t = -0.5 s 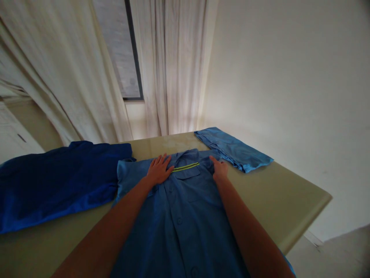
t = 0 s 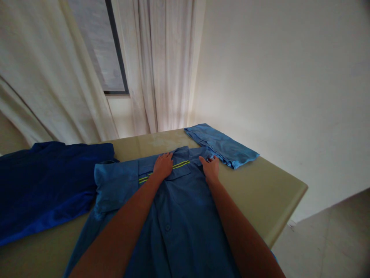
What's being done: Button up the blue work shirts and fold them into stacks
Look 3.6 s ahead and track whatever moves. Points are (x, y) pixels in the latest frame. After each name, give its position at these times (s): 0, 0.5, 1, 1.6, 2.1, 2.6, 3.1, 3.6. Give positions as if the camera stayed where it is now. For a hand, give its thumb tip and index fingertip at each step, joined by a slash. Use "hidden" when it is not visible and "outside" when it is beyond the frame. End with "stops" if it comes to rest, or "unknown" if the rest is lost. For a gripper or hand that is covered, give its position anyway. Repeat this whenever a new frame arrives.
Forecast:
left hand: (170, 161)/(171, 154) (172, 163)/(179, 158) (177, 151)/(176, 149) (175, 149)/(173, 143) (171, 151)/(170, 145) (182, 160)/(183, 151) (190, 156)/(190, 149) (191, 156)/(189, 149)
right hand: (201, 157)/(211, 155) (203, 159)/(201, 155) (190, 172)/(185, 170) (186, 173)/(183, 171) (186, 172)/(182, 172) (188, 169)/(187, 167) (186, 170)/(193, 161) (212, 210)/(220, 190)

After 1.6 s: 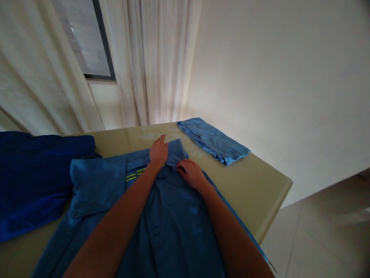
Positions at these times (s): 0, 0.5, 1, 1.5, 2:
left hand: (167, 144)/(165, 137) (162, 146)/(162, 140) (175, 156)/(176, 146) (183, 151)/(183, 144) (184, 152)/(182, 144)
right hand: (178, 170)/(176, 168) (178, 169)/(174, 169) (180, 165)/(180, 163) (179, 167)/(186, 157) (204, 208)/(213, 187)

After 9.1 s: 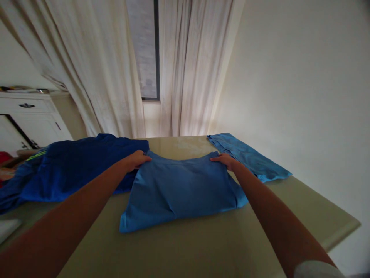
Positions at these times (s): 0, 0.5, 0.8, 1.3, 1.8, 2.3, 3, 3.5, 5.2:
light blue work shirt with two yellow stripes: (182, 188) (196, 151) (190, 196) (198, 205) (255, 188) (249, 129) (249, 155) stops
dark blue work shirt with reflective band: (90, 164) (90, 164) (90, 164) (90, 164) (90, 164) (90, 164) (95, 162) (117, 154) (200, 225)
left hand: (155, 159)/(151, 158) (141, 163)/(148, 151) (136, 222)/(152, 213) (128, 202)/(143, 193) (181, 125)/(181, 123) unknown
right hand: (209, 158)/(213, 158) (244, 161)/(243, 146) (249, 215)/(234, 206) (275, 216)/(257, 205) (305, 159)/(302, 163) (281, 152)/(274, 146) (226, 191)/(225, 184) (228, 189)/(227, 186) unknown

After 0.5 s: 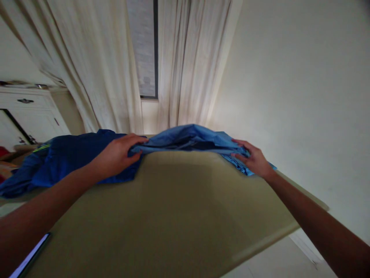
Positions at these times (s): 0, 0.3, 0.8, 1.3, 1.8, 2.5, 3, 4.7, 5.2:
light blue work shirt with two yellow stripes: (188, 139) (185, 184) (194, 187) (226, 165) (236, 127) (237, 149) stops
dark blue work shirt with reflective band: (87, 157) (87, 157) (87, 157) (87, 157) (87, 157) (99, 153) (120, 146) (187, 190) (206, 187)
left hand: (143, 152)/(149, 143) (137, 205)/(151, 199) (131, 186)/(143, 180) (178, 121)/(178, 120) unknown
right hand: (231, 153)/(231, 141) (236, 200)/(224, 194) (254, 198)/(240, 189) (277, 149)/(277, 154) (266, 147)/(260, 142) (218, 181)/(216, 176) (219, 180)/(218, 177) unknown

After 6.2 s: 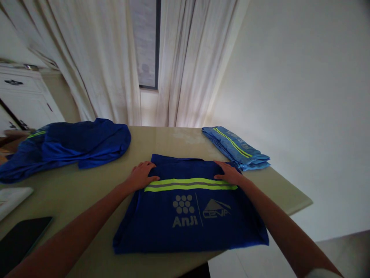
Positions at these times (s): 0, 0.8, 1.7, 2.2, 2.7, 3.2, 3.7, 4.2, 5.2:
dark blue work shirt with reflective band: (191, 205) (177, 175) (174, 203) (184, 214) (167, 206) (179, 189) (174, 189) (177, 192) (173, 186)
left hand: (157, 176)/(155, 168) (125, 198)/(124, 194) (143, 169)/(136, 165) (163, 187)/(165, 176) (125, 135)/(130, 130) (155, 181)/(150, 167) (137, 229)/(155, 203) (158, 169)/(153, 157) (165, 158)/(171, 152)
right hand: (215, 174)/(215, 163) (219, 193)/(220, 188) (190, 226)/(185, 206) (170, 182)/(169, 168) (177, 158)/(182, 163) (206, 169)/(213, 159) (219, 189)/(220, 187) (240, 186)/(239, 186) (176, 155)/(174, 148)

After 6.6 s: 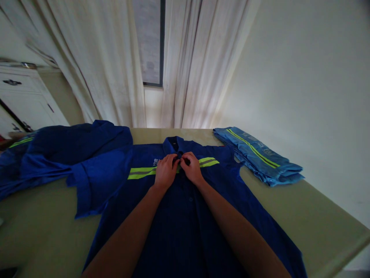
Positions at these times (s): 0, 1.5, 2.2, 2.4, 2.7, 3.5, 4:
dark blue work shirt with reflective band: (182, 205) (185, 208) (184, 206) (185, 207) (186, 210) (186, 213) (185, 213)
left hand: (177, 161)/(178, 157) (181, 169)/(184, 164) (179, 164)/(181, 158) (187, 173)/(189, 171) (185, 177)/(188, 175) (183, 173)/(185, 174) (186, 176)/(185, 180)
right hand: (182, 160)/(181, 161) (185, 166)/(185, 167) (192, 161)/(191, 160) (192, 161)/(191, 161) (193, 164)/(193, 161) (190, 178)/(189, 180) (190, 178)/(189, 176)

